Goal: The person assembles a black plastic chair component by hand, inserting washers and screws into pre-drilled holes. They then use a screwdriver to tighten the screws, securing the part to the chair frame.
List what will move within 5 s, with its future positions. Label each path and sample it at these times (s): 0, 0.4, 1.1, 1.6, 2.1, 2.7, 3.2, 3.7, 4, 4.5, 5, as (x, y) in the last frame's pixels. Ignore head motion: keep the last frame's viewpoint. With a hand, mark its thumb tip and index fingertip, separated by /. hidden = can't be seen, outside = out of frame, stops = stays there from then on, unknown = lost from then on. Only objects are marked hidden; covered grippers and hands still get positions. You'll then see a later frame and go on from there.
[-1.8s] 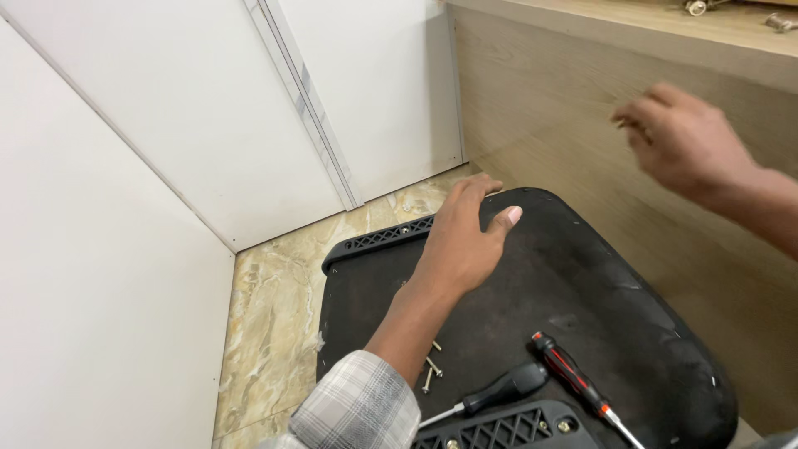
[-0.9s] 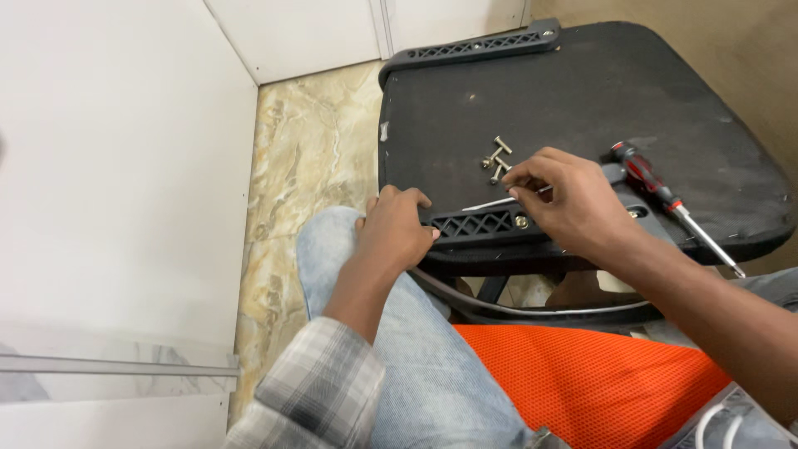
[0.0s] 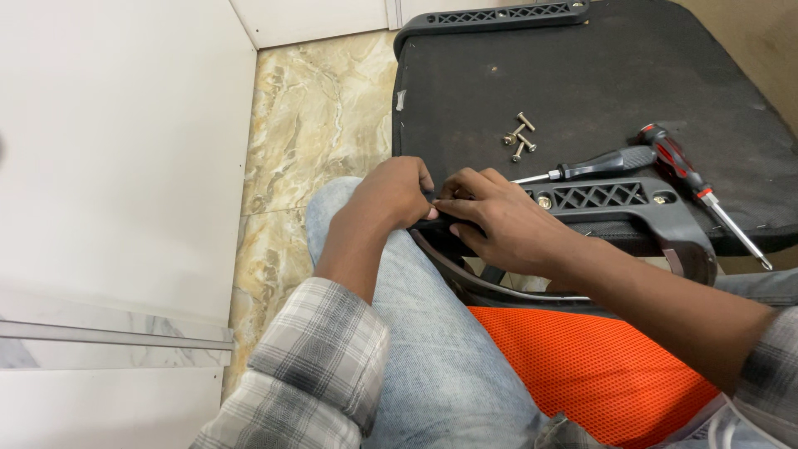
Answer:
brass washer: hidden (434, 218) (434, 217) (435, 225) hidden hidden hidden (447, 199) (459, 201) (465, 200) (435, 220)
black plastic chair armrest: (567, 200) (526, 215) (529, 216) (568, 218) (577, 210) (572, 212) (573, 212) (565, 212) (565, 212) (565, 212) (558, 213)
left hand: (435, 218)/(425, 191) (430, 227)/(425, 208) (428, 208)/(416, 209) (433, 226)/(427, 220) (438, 221)/(425, 229) (431, 222)/(427, 217) (436, 227)/(421, 226) (444, 193)/(439, 194) (452, 195)/(443, 185) (410, 176)/(410, 176) (416, 207)/(404, 195)
right hand: (458, 231)/(439, 209) (515, 175)/(507, 160) (502, 186)/(499, 162) (484, 212)/(482, 197) (485, 218)/(482, 201) (488, 223)/(483, 206) (488, 223)/(482, 206) (454, 216)/(453, 200) (453, 215)/(446, 192) (460, 218)/(466, 201) (429, 233)/(439, 215)

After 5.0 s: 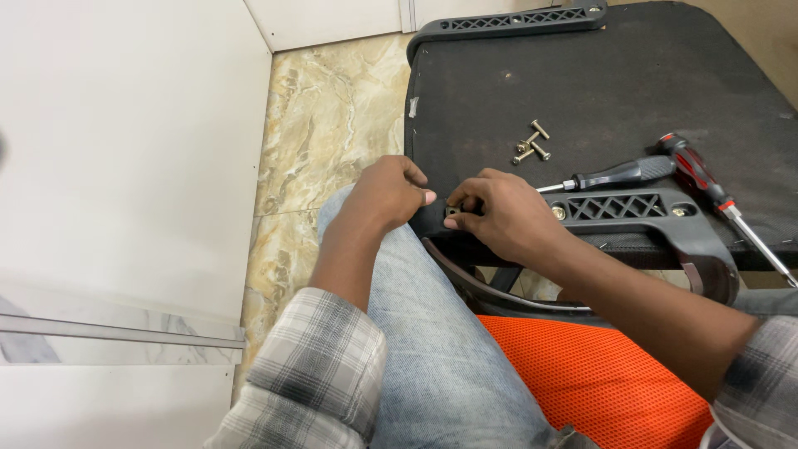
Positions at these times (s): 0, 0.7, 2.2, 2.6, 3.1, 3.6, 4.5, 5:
left hand: (432, 198)/(420, 185) (440, 203)/(421, 186) (456, 250)/(440, 199) (459, 242)/(446, 208) (458, 242)/(448, 198) (454, 253)/(446, 196) (456, 236)/(446, 195) (454, 207)/(446, 197)
right hand: (445, 225)/(455, 207) (448, 228)/(455, 208) (454, 220)/(461, 211) (455, 221)/(461, 206) (462, 222)/(461, 210) (462, 235)/(463, 214) (478, 238)/(459, 204) (483, 233)/(470, 214)

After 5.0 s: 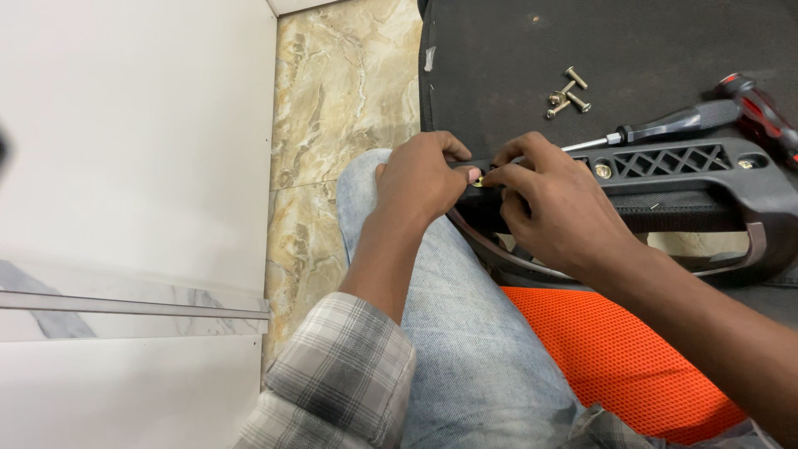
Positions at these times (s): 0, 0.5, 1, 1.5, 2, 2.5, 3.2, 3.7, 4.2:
silver screw: (579, 102) (579, 102) (579, 102) (579, 102) (576, 102) (513, 165) (512, 168) (493, 165) (510, 153)
black plastic chair armrest: (626, 167) (629, 166) (631, 168) (633, 163) (599, 170) (646, 162) stops
left hand: (478, 174)/(468, 164) (480, 170)/(468, 171) (474, 170)/(464, 170) (488, 189)/(481, 172) (494, 189)/(489, 176) (466, 170)/(474, 161) (483, 177)/(473, 181) (480, 173)/(473, 175) (477, 158)/(475, 163)
right hand: (511, 201)/(495, 181) (494, 191)/(494, 172) (507, 200)/(496, 181) (521, 178)/(505, 159) (578, 115)/(585, 100) (527, 163)/(520, 160) (519, 163)/(518, 152) (500, 170)/(495, 160) (514, 151)/(518, 140)

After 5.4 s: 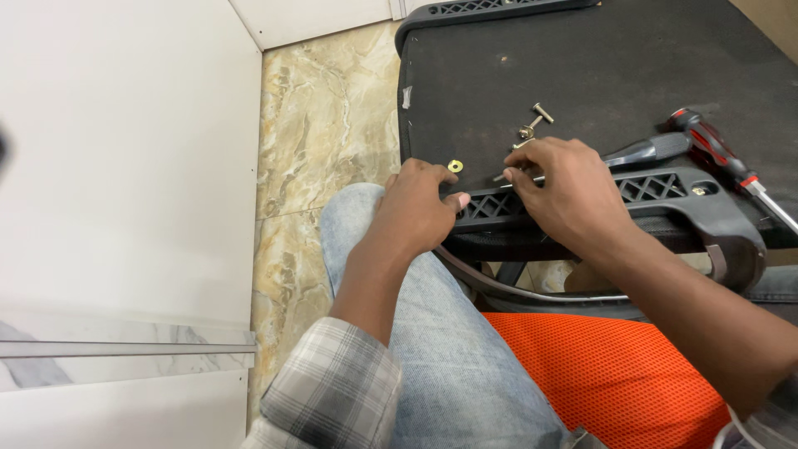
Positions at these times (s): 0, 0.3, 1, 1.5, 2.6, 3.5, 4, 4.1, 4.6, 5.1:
silver screw: (503, 176) (518, 166) stops
silver screw with washer: (529, 130) (522, 130) (471, 204) (457, 203) hidden (459, 202) (457, 206) stops
black plastic chair armrest: (620, 192) (580, 199) (589, 195) (589, 196) (589, 197) (597, 193) stops
left hand: (465, 203)/(452, 182) (464, 207)/(447, 191) (445, 196)/(440, 187) (446, 218)/(444, 193) (457, 218)/(448, 197) (450, 206)/(439, 206) (451, 202)/(445, 202) (451, 204)/(444, 205) (448, 230)/(440, 202) (442, 218)/(437, 199)
right hand: (509, 176)/(517, 168) (516, 132)/(528, 124) (475, 189)/(474, 205) (456, 193)/(465, 201) (463, 199)/(451, 189) (464, 211)/(465, 183) (468, 215)/(471, 202) (468, 215)/(473, 202) (463, 217)/(455, 203) (455, 219)/(447, 202)

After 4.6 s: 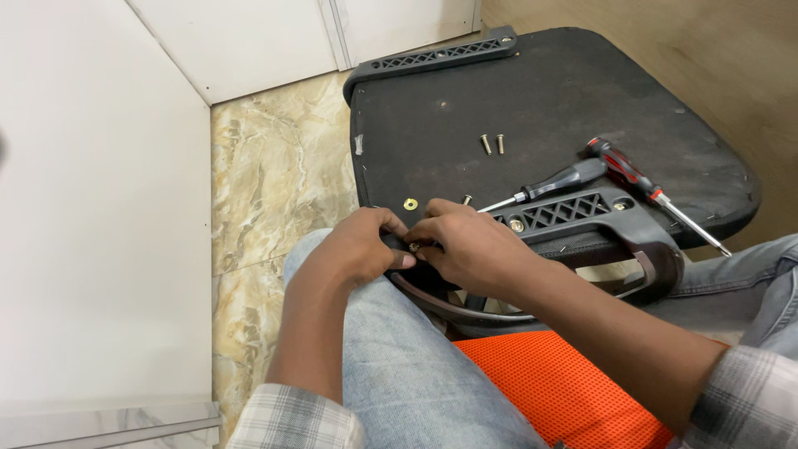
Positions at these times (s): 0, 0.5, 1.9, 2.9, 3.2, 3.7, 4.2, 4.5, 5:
left hand: (410, 267)/(401, 240) (404, 256)/(399, 238) (395, 255)/(400, 237) (414, 263)/(407, 247) (419, 270)/(409, 249) (424, 285)/(409, 235) (424, 288)/(415, 242) (422, 280)/(420, 225) (421, 280)/(416, 227)
right hand: (423, 254)/(415, 241) (415, 256)/(407, 241) (423, 257)/(418, 240) (418, 252)/(417, 239) (425, 252)/(416, 247) (422, 244)/(412, 234) (421, 252)/(424, 249) (417, 245)/(421, 240) (420, 255)/(407, 225)

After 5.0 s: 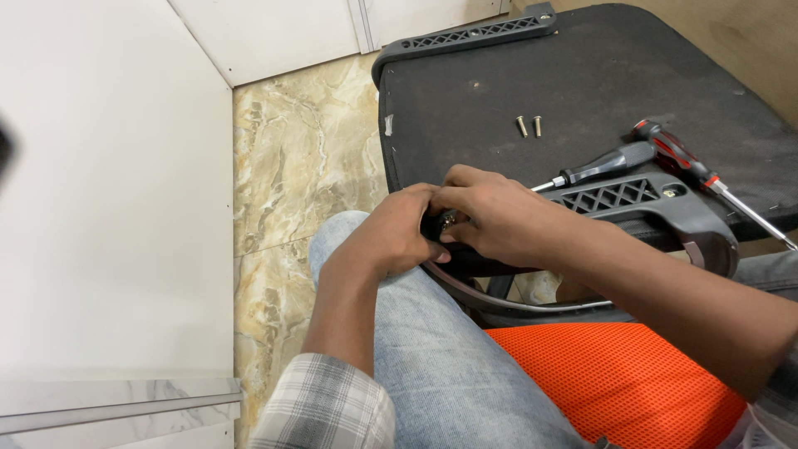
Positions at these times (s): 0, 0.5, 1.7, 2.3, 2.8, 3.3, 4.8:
left hand: (448, 264)/(442, 209) (449, 264)/(444, 212) (442, 265)/(424, 198) (437, 281)/(414, 191) (435, 280)/(417, 193) stops
right hand: (447, 238)/(434, 207) (444, 232)/(429, 211) (444, 243)/(452, 223) (457, 229)/(447, 226) (451, 232)/(452, 228) (430, 234)/(464, 225) (460, 232)/(447, 224)

